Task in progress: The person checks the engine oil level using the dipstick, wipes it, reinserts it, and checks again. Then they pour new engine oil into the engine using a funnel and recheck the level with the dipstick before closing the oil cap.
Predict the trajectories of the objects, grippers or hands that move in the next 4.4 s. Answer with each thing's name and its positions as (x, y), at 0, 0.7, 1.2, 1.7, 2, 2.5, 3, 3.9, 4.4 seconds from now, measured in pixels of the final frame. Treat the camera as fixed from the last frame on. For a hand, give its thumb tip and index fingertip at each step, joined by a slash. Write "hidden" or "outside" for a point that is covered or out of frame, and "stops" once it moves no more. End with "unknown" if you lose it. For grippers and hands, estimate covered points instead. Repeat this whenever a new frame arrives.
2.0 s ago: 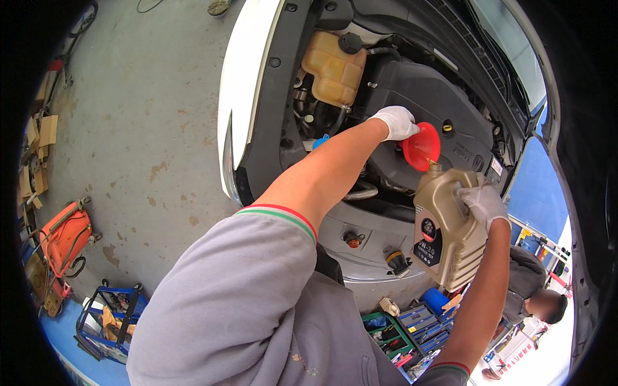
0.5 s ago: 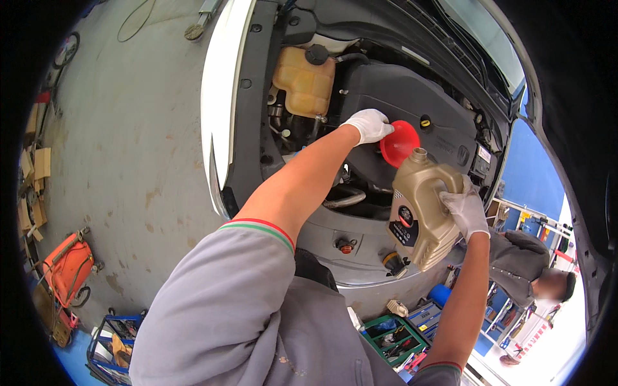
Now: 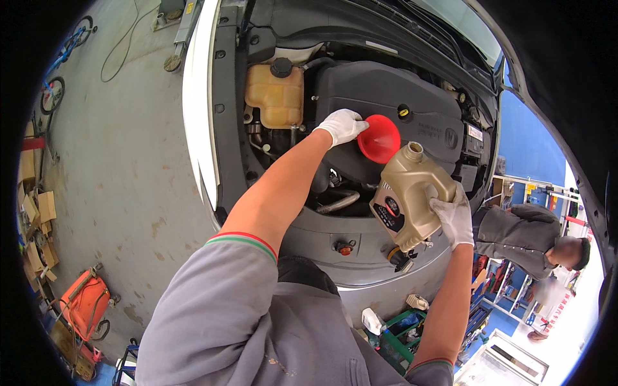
gold engine oil jug: (410, 198) (424, 208) (415, 234) (413, 235) (406, 225) (402, 222) (401, 221) (408, 218) (406, 205)
red plastic funnel: (379, 139) (374, 138) (370, 137) (367, 135) (367, 137) (367, 137) (366, 138) (367, 135) (368, 130)
left hand: (366, 125)/(360, 128) (362, 124)/(355, 127) (358, 122)/(350, 131) (355, 122)/(349, 128) (355, 124)/(351, 126) (354, 124)/(350, 130) (354, 123)/(349, 128) (356, 121)/(350, 125) (353, 115)/(347, 121)
right hand: (431, 201)/(441, 185) (438, 238)/(454, 223) (417, 273)/(438, 258) (413, 265)/(431, 257) (408, 256)/(425, 245) (404, 253)/(419, 243) (401, 252)/(417, 242) (412, 243)/(428, 232) (411, 224)/(427, 209)

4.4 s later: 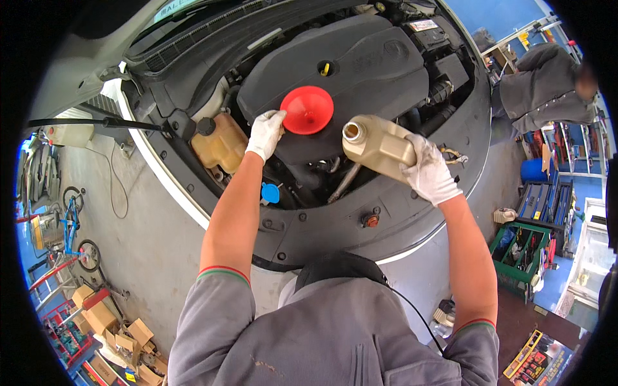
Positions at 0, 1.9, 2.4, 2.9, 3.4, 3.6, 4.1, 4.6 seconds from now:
gold engine oil jug: (383, 148) (359, 135) (350, 132) (366, 136) (482, 221) (509, 279) (482, 324) (465, 328)
red plastic funnel: (307, 110) (298, 97) (297, 93) (322, 86) (519, 168) (556, 242) (501, 288) (477, 313)
crumpled stained rag: hidden hidden hidden hidden (375, 133) (461, 185) (464, 270) hidden
left hand: (284, 110)/(285, 118) (274, 101)/(275, 107) (272, 99)/(275, 104) (289, 89)/(291, 95) (400, 73)/(405, 93) (494, 129)/(484, 160) (481, 257)/(465, 263) (417, 272)/(409, 275)
right hand: (402, 162)/(407, 135) (373, 135)/(371, 108) (357, 120)/(357, 110) (382, 135)/(385, 114) (456, 211)/(469, 180) (480, 261)/(497, 233) (473, 325)/(482, 314) (455, 329)/(457, 326)

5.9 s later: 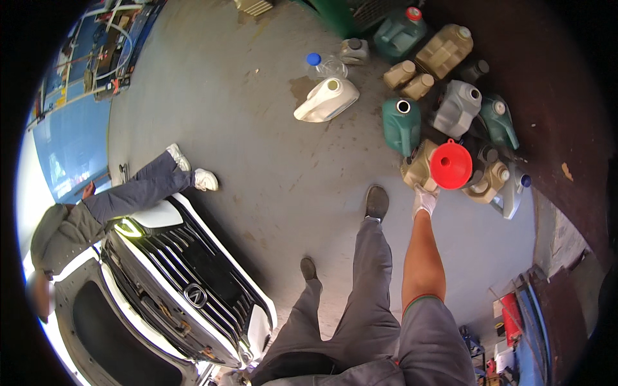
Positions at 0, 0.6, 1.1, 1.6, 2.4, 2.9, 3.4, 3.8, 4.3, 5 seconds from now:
gold engine oil jug: (421, 167) (465, 189) hidden hidden hidden hidden hidden hidden hidden hidden
red plastic funnel: (451, 166) (460, 156) hidden hidden hidden hidden hidden hidden hidden hidden
oil filler cap: (209, 348) (209, 348) (209, 348) (209, 348) (206, 349) (189, 341) stops
left hand: (238, 366)/(242, 370) (287, 368)/(291, 368) (307, 374)/(310, 370) (330, 377)/(331, 371) (244, 369)/(243, 367) (223, 354)/(221, 353) stops
right hand: (416, 183)/(432, 178) (426, 228)/(428, 224) (252, 264)/(255, 261) (209, 344)/(204, 345) (208, 350)/(206, 344) (192, 339)/(188, 339) (190, 336)/(189, 335) (190, 334)/(188, 332) (191, 334)/(188, 329) (185, 336)/(186, 333)

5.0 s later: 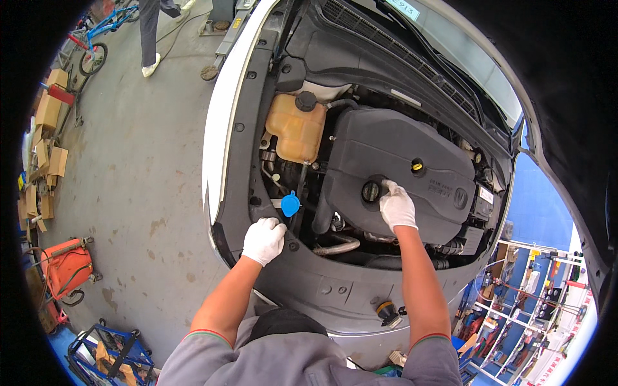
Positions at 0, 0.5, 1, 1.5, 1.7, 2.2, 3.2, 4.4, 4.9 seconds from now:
used oil filter: (387, 313) (387, 313) (387, 313) (387, 313) (387, 313) (387, 313) (387, 313) (382, 308) (329, 297)
left hand: (281, 234)/(282, 230) (282, 234)/(283, 230) (282, 234)/(283, 230) (281, 234)/(282, 230) (281, 234)/(282, 229) (276, 236)/(280, 231) (270, 230)/(275, 224) (294, 280)/(299, 275) (302, 278)/(302, 273)
right hand: (386, 196)/(382, 186) (377, 198)/(379, 198) (366, 189)/(375, 195) (368, 185)/(378, 195) (367, 185)/(373, 196) (366, 187)/(370, 198) (350, 247)/(354, 238) (374, 313)/(389, 301) (320, 308)/(339, 280)

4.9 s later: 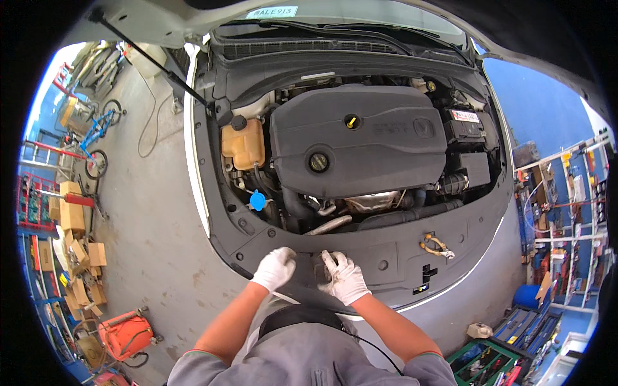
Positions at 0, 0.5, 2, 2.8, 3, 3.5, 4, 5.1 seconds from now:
yellow-handled dipstick: (352, 122) (352, 122) (424, 61) (468, 316) (403, 334) (337, 353) (315, 366) (361, 354)
crumpled stained rag: hidden hidden hidden (227, 311) (207, 360) outside outside outside
left hand: (291, 260)/(292, 256) (279, 229)/(279, 224) (284, 231)/(282, 227) (226, 315)/(224, 303) (210, 368)/(203, 352) outside outside outside
right hand: (322, 286)/(328, 253) (357, 126)/(357, 118) (426, 53)/(440, 55) (493, 317)/(487, 304) (427, 329)/(420, 319) (349, 348)/(341, 340) (318, 358)/(312, 357) (366, 346)/(369, 350)

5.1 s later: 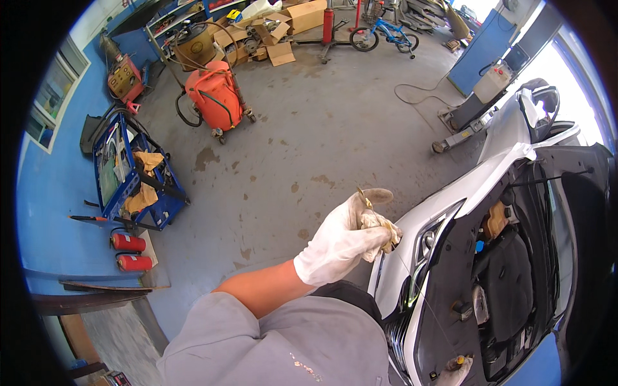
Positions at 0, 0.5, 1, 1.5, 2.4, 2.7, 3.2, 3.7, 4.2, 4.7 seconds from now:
yellow-handled dipstick: (459, 361) (463, 364) (488, 377) (493, 382) outside outside outside outside (531, 380) (546, 338)
crumpled stained rag: (380, 233) (392, 236) (404, 241) (412, 243) (461, 322) (483, 338) (497, 332) (512, 315) (513, 302) (511, 296)
left hand: (385, 235)/(383, 198) (403, 237)/(400, 197) (411, 243)/(410, 198) (420, 243)/(417, 202) (472, 325)/(472, 311) (496, 332)/(496, 333) (508, 323)/(503, 333) (520, 306)/(515, 315) (518, 292)/(518, 302) (515, 287)/(515, 296)
right hand: (463, 359)/(462, 362) (466, 361)/(468, 361) (492, 379)/(494, 379) (503, 379)/(502, 378) outside outside outside outside (532, 382)/(532, 385) unknown

